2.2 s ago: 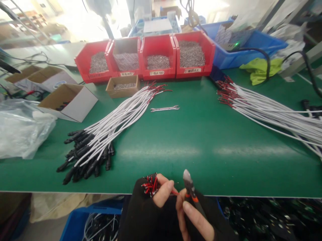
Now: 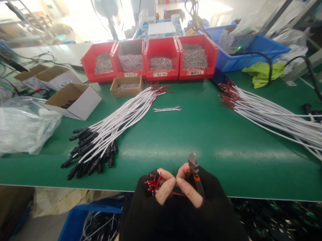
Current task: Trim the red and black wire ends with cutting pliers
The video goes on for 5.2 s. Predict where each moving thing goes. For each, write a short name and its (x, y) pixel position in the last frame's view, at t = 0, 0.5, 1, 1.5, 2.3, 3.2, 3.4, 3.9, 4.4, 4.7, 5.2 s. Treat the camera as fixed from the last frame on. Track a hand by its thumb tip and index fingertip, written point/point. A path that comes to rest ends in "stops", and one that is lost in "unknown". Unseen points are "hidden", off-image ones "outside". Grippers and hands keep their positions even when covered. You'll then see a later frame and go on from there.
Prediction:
cutting pliers with orange and black handles: (196, 174) (199, 182) (201, 186) (186, 203) (186, 203) (186, 202) (186, 202) (187, 203) (199, 195) (201, 184) (192, 197)
left hand: (170, 177)/(173, 185) (177, 182)/(177, 193) (174, 181)/(176, 191) (171, 180)/(175, 188) (174, 180)/(176, 188) (175, 183)/(177, 191) (174, 182)/(177, 190) (174, 181)/(177, 191) (173, 181)/(176, 191) (173, 181)/(174, 194) (171, 177)/(173, 189)
right hand: (179, 178)/(180, 176) (183, 180)/(182, 189) (185, 188)/(181, 196) (174, 206)/(174, 224) (175, 207)/(175, 223) (176, 207)/(175, 219) (175, 207)/(175, 219) (176, 206)/(176, 224) (182, 195)/(181, 205) (181, 181)/(181, 190) (175, 192)/(177, 205)

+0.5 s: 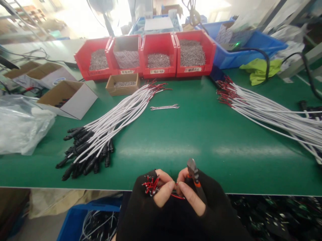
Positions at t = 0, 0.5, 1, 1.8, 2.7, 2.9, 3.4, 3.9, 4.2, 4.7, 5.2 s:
cutting pliers with orange and black handles: (196, 180) (198, 184) (184, 201) (183, 200) (184, 200) (184, 200) (184, 200) (196, 193) (198, 182) (189, 195) (186, 198)
left hand: (174, 181)/(174, 191) (171, 179)/(173, 190) (169, 178)/(172, 187) (171, 179)/(173, 186) (172, 181)/(174, 190) (171, 180)/(174, 188) (171, 180)/(174, 189) (170, 179)/(173, 189) (170, 180)/(171, 192) (168, 175)/(170, 187) (171, 180)/(173, 191)
right hand: (180, 178)/(179, 187) (182, 187)/(178, 194) (171, 204)/(171, 222) (172, 206)/(173, 220) (173, 205)/(172, 217) (172, 205)/(172, 217) (174, 204)/(173, 221) (179, 193)/(178, 203) (178, 180)/(178, 188) (172, 191)/(174, 203) unknown

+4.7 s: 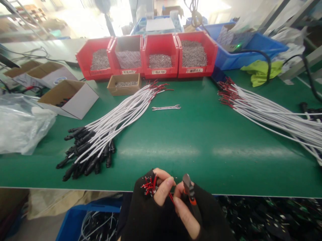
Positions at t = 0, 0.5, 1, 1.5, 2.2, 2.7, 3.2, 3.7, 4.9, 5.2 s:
cutting pliers with orange and black handles: (192, 196) (188, 199) (186, 201) (186, 201) (190, 197) (194, 181) (195, 175) (194, 181) (198, 188) (200, 194)
bundle of cables with red and black wire ends: (150, 185) (153, 187) (153, 187) (152, 186) (151, 186) (154, 183) (155, 181) (158, 181) (158, 180) (155, 175)
left hand: (171, 176)/(173, 188) (173, 181)/(175, 192) (175, 180)/(176, 192) (175, 182)/(176, 193) (171, 179)/(172, 191) (169, 173)/(174, 190) (174, 179)/(171, 190) (177, 187)/(169, 191) (176, 193)/(169, 189) (171, 175)/(167, 183)

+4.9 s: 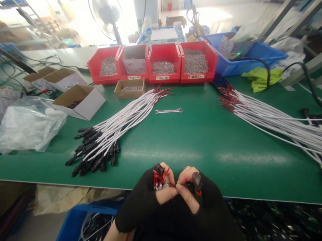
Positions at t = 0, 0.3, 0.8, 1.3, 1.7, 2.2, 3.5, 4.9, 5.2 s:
cutting pliers with orange and black handles: (198, 188) (201, 193) (202, 201) (190, 180) (190, 178) (199, 184) (202, 178) (211, 183) (212, 181)
bundle of cables with red and black wire ends: (160, 179) (157, 174) (153, 174) (164, 180) (163, 179) (156, 179) (157, 177) stops
left hand: (177, 191)/(171, 187) (172, 174)/(168, 182) (167, 164)/(167, 187) (179, 182)/(173, 195) (180, 185)/(172, 197) (173, 181)/(171, 193) (175, 179)/(178, 197) (180, 178)/(178, 186) (179, 176)/(175, 186)
right hand: (179, 182)/(180, 190) (181, 184)/(181, 194) (182, 193)/(183, 206) (178, 177)/(177, 168) (174, 176)/(175, 178) (179, 175)/(178, 184) (181, 173)/(179, 178) (187, 175)/(188, 183) (188, 174)/(190, 180)

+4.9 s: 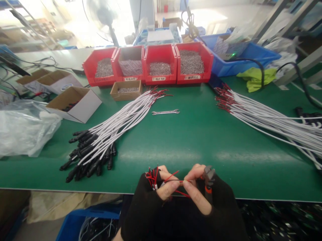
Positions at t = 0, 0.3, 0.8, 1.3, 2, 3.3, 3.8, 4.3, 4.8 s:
cutting pliers with orange and black handles: (208, 185) (209, 183) (212, 188) (212, 194) (209, 188) (194, 204) stops
bundle of cables with red and black wire ends: (153, 179) (153, 180) (153, 180) (159, 185) (154, 181) stops
left hand: (177, 181)/(176, 189) (176, 178)/(172, 189) (177, 180)/(177, 192) (184, 187)/(184, 200) (178, 179)/(179, 192) (176, 181)/(177, 193) stops
right hand: (184, 177)/(185, 185) (185, 176)/(187, 182) (192, 184)/(186, 198) (191, 185)/(187, 192) (189, 180)/(185, 188) (179, 198)/(184, 230) (180, 200)/(181, 219) (180, 199)/(181, 220) (178, 201)/(184, 236)

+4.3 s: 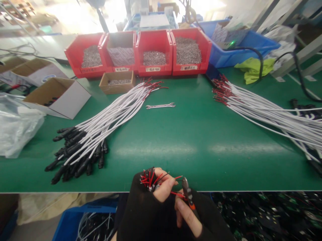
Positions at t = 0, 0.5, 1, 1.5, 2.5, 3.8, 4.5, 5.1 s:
cutting pliers with orange and black handles: (190, 200) (189, 199) (189, 198) (199, 193) (193, 199) (196, 197) hidden hidden
right hand: (175, 196)/(176, 215) (173, 198)/(179, 231) (173, 198)/(184, 234) (181, 188)/(186, 212) (178, 202)/(183, 225) (181, 200)/(188, 221) unknown

